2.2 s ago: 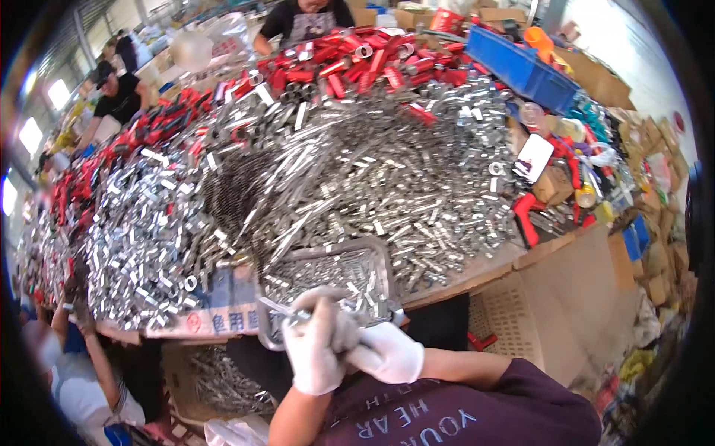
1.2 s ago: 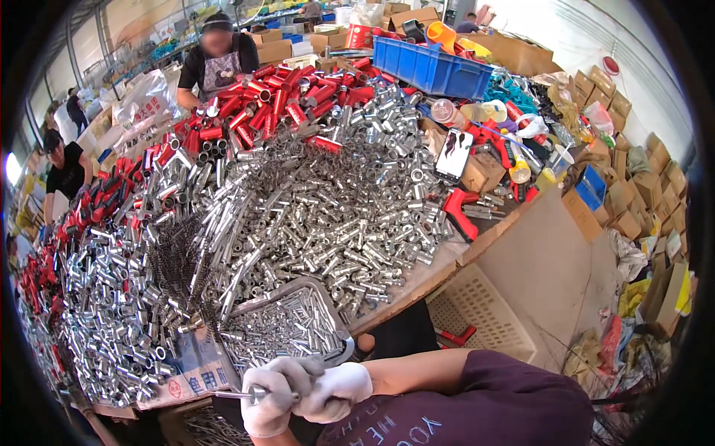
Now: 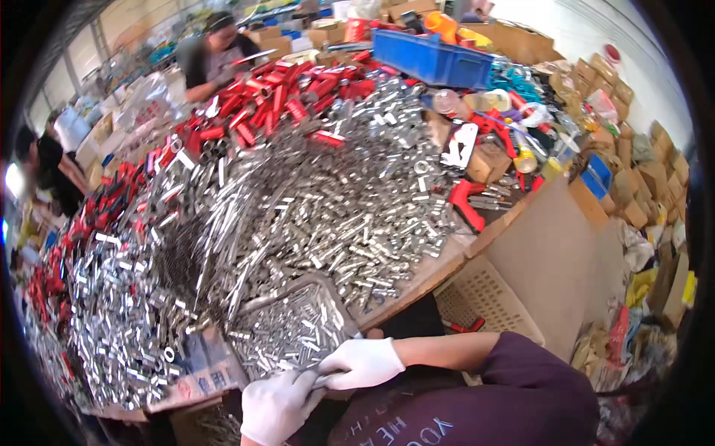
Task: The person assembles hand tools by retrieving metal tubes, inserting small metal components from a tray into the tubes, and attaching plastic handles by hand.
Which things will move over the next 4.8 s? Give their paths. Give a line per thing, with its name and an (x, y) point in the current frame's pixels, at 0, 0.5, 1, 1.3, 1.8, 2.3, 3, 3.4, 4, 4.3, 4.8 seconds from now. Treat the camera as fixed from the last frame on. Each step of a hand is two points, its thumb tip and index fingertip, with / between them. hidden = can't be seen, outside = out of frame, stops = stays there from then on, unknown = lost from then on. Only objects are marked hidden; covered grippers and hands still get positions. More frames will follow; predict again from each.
slim steel barrel with rod: (316, 381) (268, 338) (263, 337) (265, 336) (263, 336) (264, 333) (259, 340) (274, 366) (239, 316) (128, 259) (125, 220)
left hand: (321, 390)/(308, 380) (271, 348)/(267, 346) (268, 347)/(263, 346) (268, 347)/(264, 346) (266, 346)/(261, 346) (267, 345)/(262, 343) (259, 351)/(258, 350) (274, 377)/(267, 366) (247, 328)/(237, 322) (138, 256)/(142, 266) (132, 227)/(126, 231)
right hand: (327, 383)/(327, 380) (285, 249)/(296, 206) (309, 245)/(309, 239) (310, 234)/(309, 226) (296, 204)/(294, 200) (323, 228)/(330, 203) (311, 306)/(288, 281) (331, 331)/(309, 317) (319, 334)/(315, 320) (326, 327)/(326, 322) (332, 331)/(329, 329)

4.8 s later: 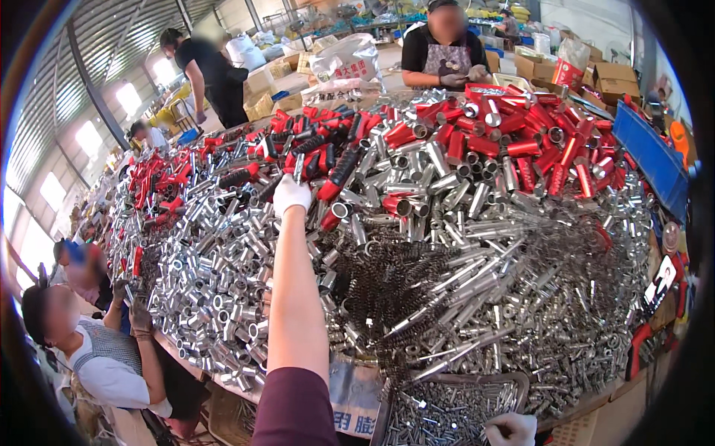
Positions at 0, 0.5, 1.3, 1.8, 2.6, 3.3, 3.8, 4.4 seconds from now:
slim steel barrel with rod: (298, 171) (285, 174) outside (452, 445) outside (440, 437) (430, 419) (429, 436)
wide steel sleeve tube: hidden hidden (490, 439) outside (532, 427) (458, 420) (448, 402) (452, 415)
left hand: (305, 184)/(294, 183) (300, 190)/(289, 196) outside outside outside (446, 442)/(448, 427) (441, 425)/(436, 406) (443, 442)/(442, 425)
right hand: (491, 426)/(490, 423) (494, 420)/(491, 419) (512, 418)/(517, 404) outside (547, 416)/(549, 408) (485, 432)/(493, 412) (488, 424)/(488, 416) (464, 439)/(469, 435)

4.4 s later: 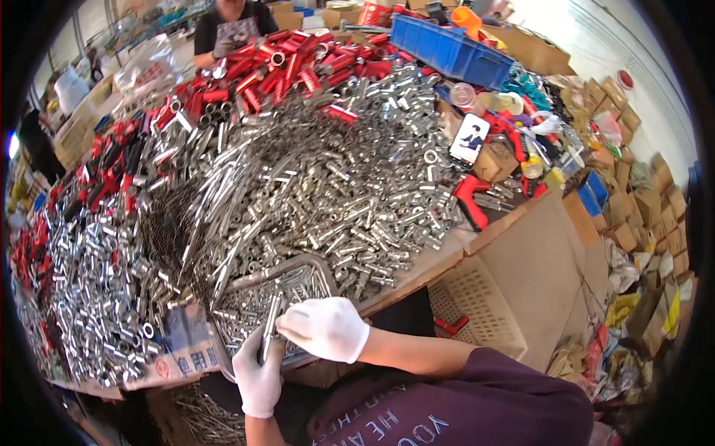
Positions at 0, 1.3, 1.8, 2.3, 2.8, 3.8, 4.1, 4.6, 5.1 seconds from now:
slim steel barrel with rod: (266, 343) (273, 338) (280, 341) (283, 342) (283, 340) (364, 242) (344, 258) (345, 255) (350, 259)
wide steel sleeve tube: (273, 317) (279, 311) (284, 312) (286, 310) (289, 305) (377, 286) (377, 303) (373, 296) (376, 301)
red cylindrical sleeve: (341, 114) (341, 114) (341, 114) (341, 114) (341, 114) (341, 114) (341, 114) (338, 117) (326, 198)
left hand: (280, 344)/(274, 331) (284, 341)/(276, 331) (292, 339)/(275, 319) (297, 340)/(286, 320) (293, 331)/(277, 310) (303, 221)/(295, 202) (346, 109)/(339, 102) (338, 123)/(327, 109) (318, 198)/(324, 174)
right hand: (285, 331)/(285, 325) (290, 338)/(292, 332) (294, 330)/(305, 329) (296, 325)/(303, 325) (287, 323)/(273, 304) (370, 250)/(354, 258) (357, 276)/(342, 283) stops

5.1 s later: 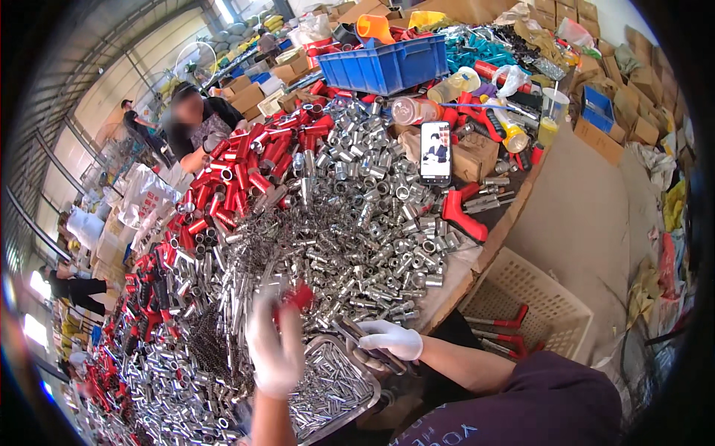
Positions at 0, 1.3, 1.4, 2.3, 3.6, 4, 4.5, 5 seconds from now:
slim steel barrel with rod: (350, 330) (317, 352) (316, 354) (295, 423) hidden hidden hidden hidden
wide steel sleeve tube: (387, 358) (363, 381) (363, 383) (324, 420) (366, 407) (369, 409) (373, 412) (365, 410)
red cylindrical sleeve: (294, 301) (283, 401) (284, 401) (280, 423) (318, 386) (319, 390) (328, 399) (336, 400)
dark coil spring: hidden hidden hidden hidden (215, 382) (245, 389) (295, 397) (312, 393)
left hand: (284, 307)/(280, 285) (290, 406)/(277, 395) (295, 406)/(276, 397) (271, 422)/(270, 414) (215, 376)/(214, 380) (259, 399)/(256, 396) (289, 404)/(283, 399) (151, 296)/(144, 301)
right hand: (360, 343)/(353, 350) (326, 351)/(323, 373) (326, 354)/(323, 375) (331, 436)/(343, 430) (328, 408)/(329, 404) (330, 412)/(331, 409) (336, 423)/(336, 416) (339, 425)/(341, 420)

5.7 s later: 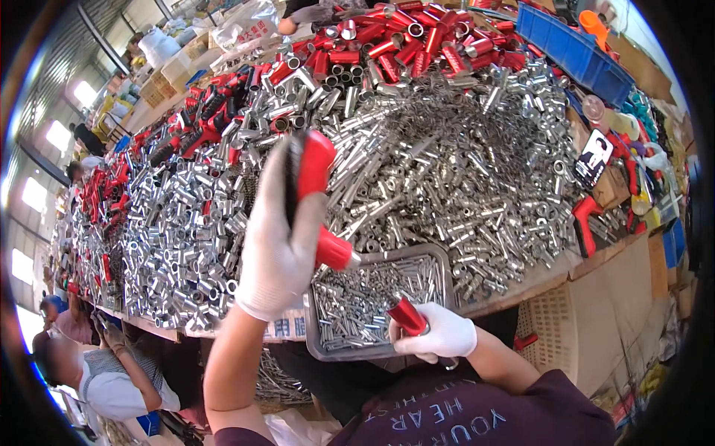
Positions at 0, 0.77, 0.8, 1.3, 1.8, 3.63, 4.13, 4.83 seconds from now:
wide steel sleeve tube: (440, 353) (453, 379) (454, 381) (446, 397) (435, 353) (432, 408) (423, 379) (396, 314)
red cylindrical sleeve: (408, 317) (417, 342) (418, 345) (419, 373) (412, 333) (418, 361) (410, 350) (459, 291)
red and black pistol-grip handle: (309, 195) (394, 261) (395, 261) (337, 343) (351, 291) (423, 258) (427, 244) (512, 276)
left hand: (315, 197)/(285, 147) (403, 272)/(383, 226) (404, 276)/(387, 230) (407, 338)/(385, 335) (363, 280)/(341, 283) (387, 265)/(430, 236) (422, 254)/(434, 212) (255, 278)/(246, 284)
right hand: (397, 350)/(396, 342) (405, 362)/(408, 354) (405, 370)/(406, 364) (413, 402)/(399, 398) (398, 347)/(395, 332) (413, 380)/(423, 393) (391, 382)/(410, 384) (402, 303)/(380, 304)

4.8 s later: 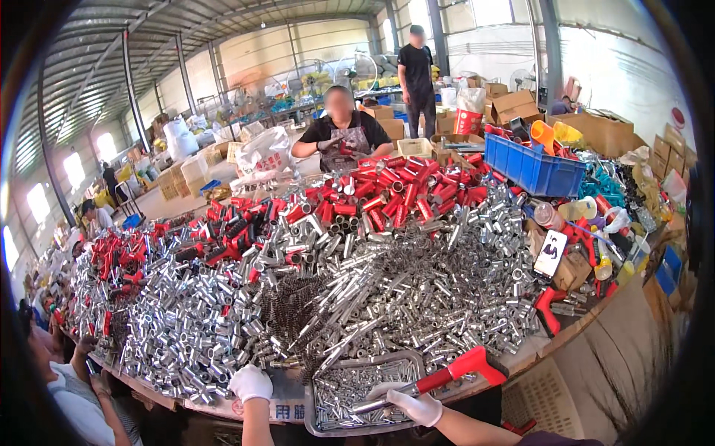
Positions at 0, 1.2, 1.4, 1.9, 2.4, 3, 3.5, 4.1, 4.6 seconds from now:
red and black pistol-grip handle: (477, 363) (468, 353) (468, 353) (469, 352) (469, 352) (469, 353) (469, 353) (468, 351) (476, 362)
short steel cap nut: (238, 377) (360, 380) (362, 380) (362, 381) (363, 382) (363, 382) (364, 382) (363, 382) (345, 376)
left hand: (262, 373)/(253, 377) (361, 387)/(357, 383) (363, 386)/(357, 383) (362, 386)/(357, 382) (363, 386)/(358, 383) (362, 387)/(358, 383) (363, 388)/(357, 383) (362, 387)/(357, 382) (346, 384)/(344, 377)

